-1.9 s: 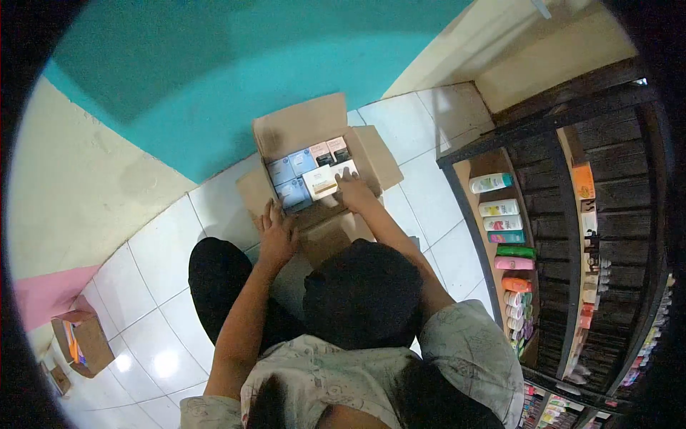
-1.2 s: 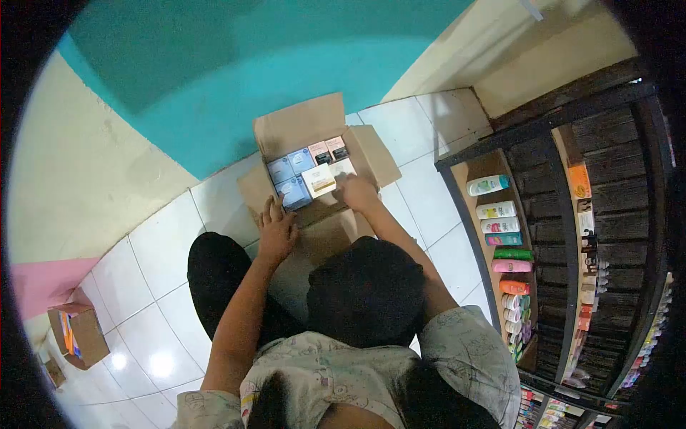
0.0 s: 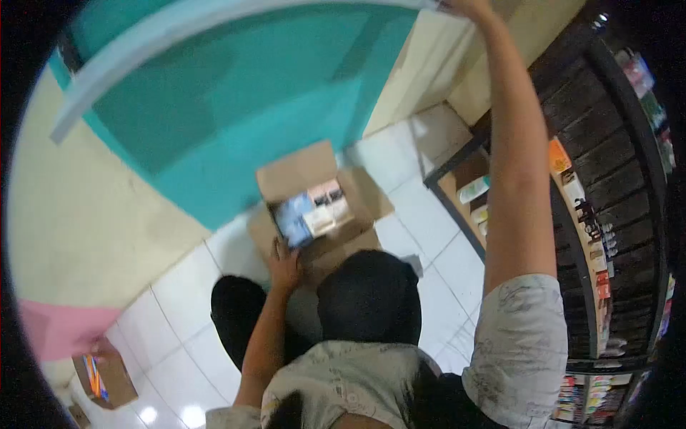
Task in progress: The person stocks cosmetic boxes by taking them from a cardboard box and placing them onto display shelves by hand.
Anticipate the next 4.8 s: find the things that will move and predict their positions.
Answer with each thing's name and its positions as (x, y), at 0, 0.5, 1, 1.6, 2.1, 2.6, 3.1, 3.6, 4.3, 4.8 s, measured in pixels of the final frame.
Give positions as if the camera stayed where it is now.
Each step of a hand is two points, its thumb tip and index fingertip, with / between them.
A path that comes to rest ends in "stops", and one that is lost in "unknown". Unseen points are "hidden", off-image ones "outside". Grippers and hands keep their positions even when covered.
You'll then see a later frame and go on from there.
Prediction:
white box with gold stripe: (395, 76) (344, 194) (338, 204) (339, 208) stops
left hand: (299, 261)/(296, 249) (299, 262)/(299, 250) (300, 264)/(299, 252) (299, 264)/(297, 253) (299, 263)/(298, 252) (300, 265)/(298, 253) (300, 264)/(298, 252) (291, 230)/(293, 209) unknown
right hand: outside (348, 202)/(357, 192) (329, 218)/(343, 198) (330, 226)/(341, 204) (328, 230)/(316, 213) (341, 219)/(329, 196) (342, 224)/(332, 201) (385, 152)/(382, 130) unknown

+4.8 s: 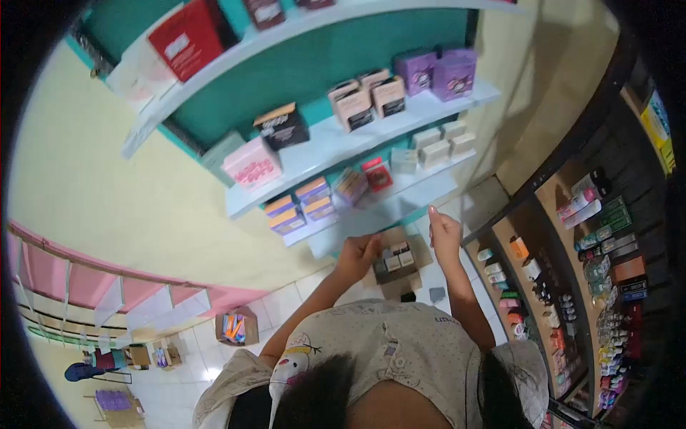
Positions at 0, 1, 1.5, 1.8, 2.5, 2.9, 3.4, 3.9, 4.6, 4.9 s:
purple cosmetic box: (287, 222) (287, 222) (287, 222) (287, 222) (287, 219) (263, 237) (365, 316) (396, 317) (384, 275) (381, 277)
purple cosmetic box: (280, 207) (280, 207) (280, 207) (280, 207) (260, 224) (248, 234) (366, 313) (396, 315) (384, 273) (381, 274)
purple cosmetic box: (318, 208) (318, 208) (318, 208) (318, 208) (315, 207) (313, 203) (369, 313) (395, 316) (384, 270) (381, 271)
left hand: (376, 236)/(376, 254) (291, 278)/(312, 287) (317, 270)/(338, 278) (293, 252)/(290, 245) (283, 231)/(277, 208) (254, 239)/(235, 220) (350, 303)/(357, 300) (388, 300)/(387, 303) (377, 270)/(374, 270) (378, 271)/(376, 269)
right hand: (434, 208)/(435, 235) (365, 154)/(356, 143) (362, 155)/(353, 145) (381, 174)/(375, 168) (300, 181)/(295, 163) (306, 198)/(308, 181) (370, 304)/(373, 288) (398, 297)/(397, 299) (384, 266)/(386, 266) (381, 268)/(380, 269)

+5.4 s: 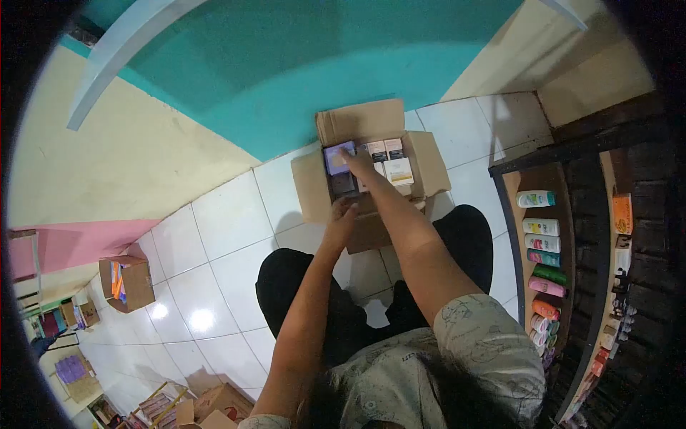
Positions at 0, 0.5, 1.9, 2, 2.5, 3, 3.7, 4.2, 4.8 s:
purple cosmetic box: (340, 156) (335, 159) (368, 165) (358, 169) (377, 155) (365, 151) stops
left hand: (354, 204)/(346, 198) (359, 199)/(354, 195) (356, 218)/(346, 210) (357, 218)/(346, 204) (366, 212)/(349, 193) (362, 215)/(349, 193) (381, 202)/(377, 181) stops
right hand: (338, 149)/(354, 146) (333, 160)/(348, 153) (377, 158)/(373, 159) (370, 160)/(369, 160) (382, 149)/(388, 147) (364, 160)/(375, 144) (364, 167)/(373, 149) (373, 165)/(373, 156) (393, 154)/(387, 145)

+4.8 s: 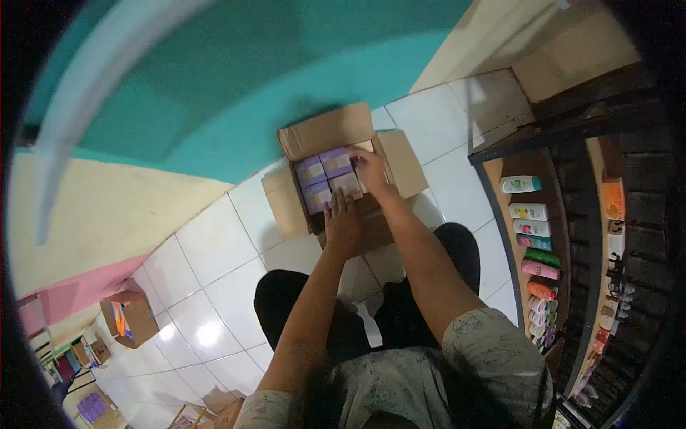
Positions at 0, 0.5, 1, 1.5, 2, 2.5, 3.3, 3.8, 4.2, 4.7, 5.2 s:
purple cosmetic box: hidden hidden hidden hidden hidden hidden (249, 259) (281, 237) (281, 247) (308, 212) (341, 215)
pair of purple cosmetic boxes: hidden hidden hidden hidden hidden hidden (433, 256) (325, 221) stops
silver-green holographic box: hidden hidden hidden hidden hidden hidden (249, 356) (276, 222) (273, 233) (292, 230) (286, 231)
left hand: (358, 217)/(348, 193) (327, 392)/(321, 346) unknown
right hand: (363, 161)/(356, 153) (494, 276)/(478, 279) unknown

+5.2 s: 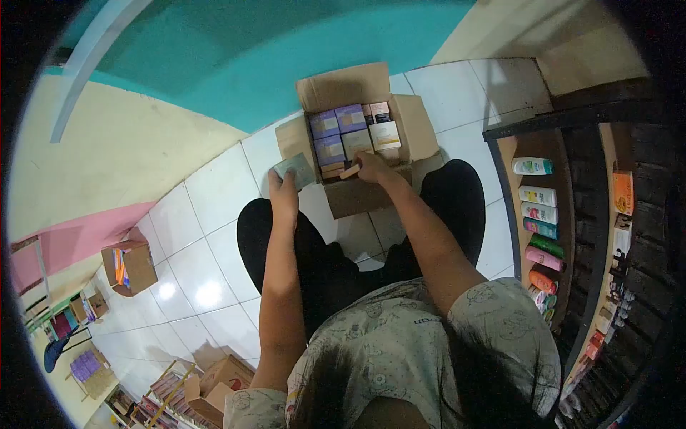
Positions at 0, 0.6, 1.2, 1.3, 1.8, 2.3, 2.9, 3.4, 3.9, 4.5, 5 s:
silver-green holographic box: (294, 173) (296, 173) (313, 162) (319, 162) (335, 163) (303, 163) (294, 180) (311, 172) hidden hidden hidden
left hand: (291, 169)/(288, 164) (289, 170)/(290, 164) (307, 160)/(308, 151) (311, 158)/(311, 150) (331, 154)/(327, 146) (293, 158)/(315, 137) (279, 179)/(303, 158) (300, 167)/(317, 149) unknown
right hand: (359, 169)/(357, 160) (348, 177)/(360, 167) (336, 178)/(352, 172) (335, 178)/(350, 176) (341, 175)/(350, 172) (533, 2)/(527, 5) unknown

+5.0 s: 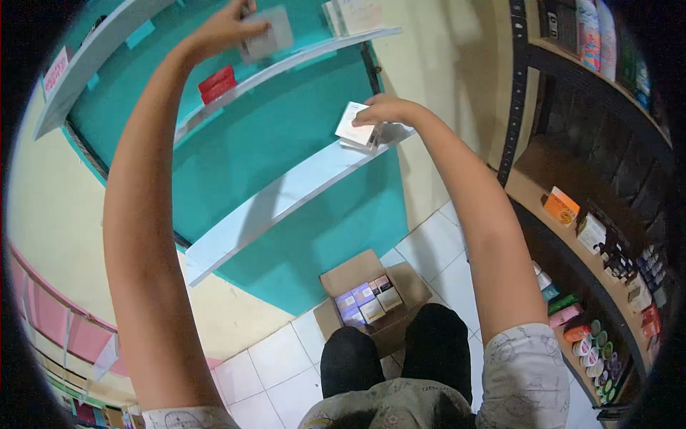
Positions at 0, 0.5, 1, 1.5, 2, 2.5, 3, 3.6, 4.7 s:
silver-green holographic box: (267, 34) (309, 278) (379, 315) (378, 323) (381, 327) (381, 328) (376, 328) (376, 329) hidden
silver-green holographic boxes: (256, 36) (305, 266) (378, 313) (376, 318) (378, 321) (379, 323) (375, 323) (374, 324) hidden
pair of cream cosmetic boxes: (359, 127) hidden hidden hidden hidden hidden hidden hidden (372, 121)
left hand: (267, 23)/(254, 16) (316, 285)/(282, 257) (359, 324)/(353, 310) (360, 332)/(359, 320) (365, 333)/(368, 315) (368, 328)/(368, 310) (360, 328)/(357, 313) (359, 329)/(359, 316) (360, 329)/(361, 320)
right hand: (356, 126)/(361, 118) (363, 228)/(355, 200) (383, 323)/(377, 307) (382, 324)/(374, 309) (382, 317)/(386, 316) (386, 322)/(388, 319) (383, 325)/(386, 321) (374, 322)/(383, 319) (375, 287)/(374, 282)

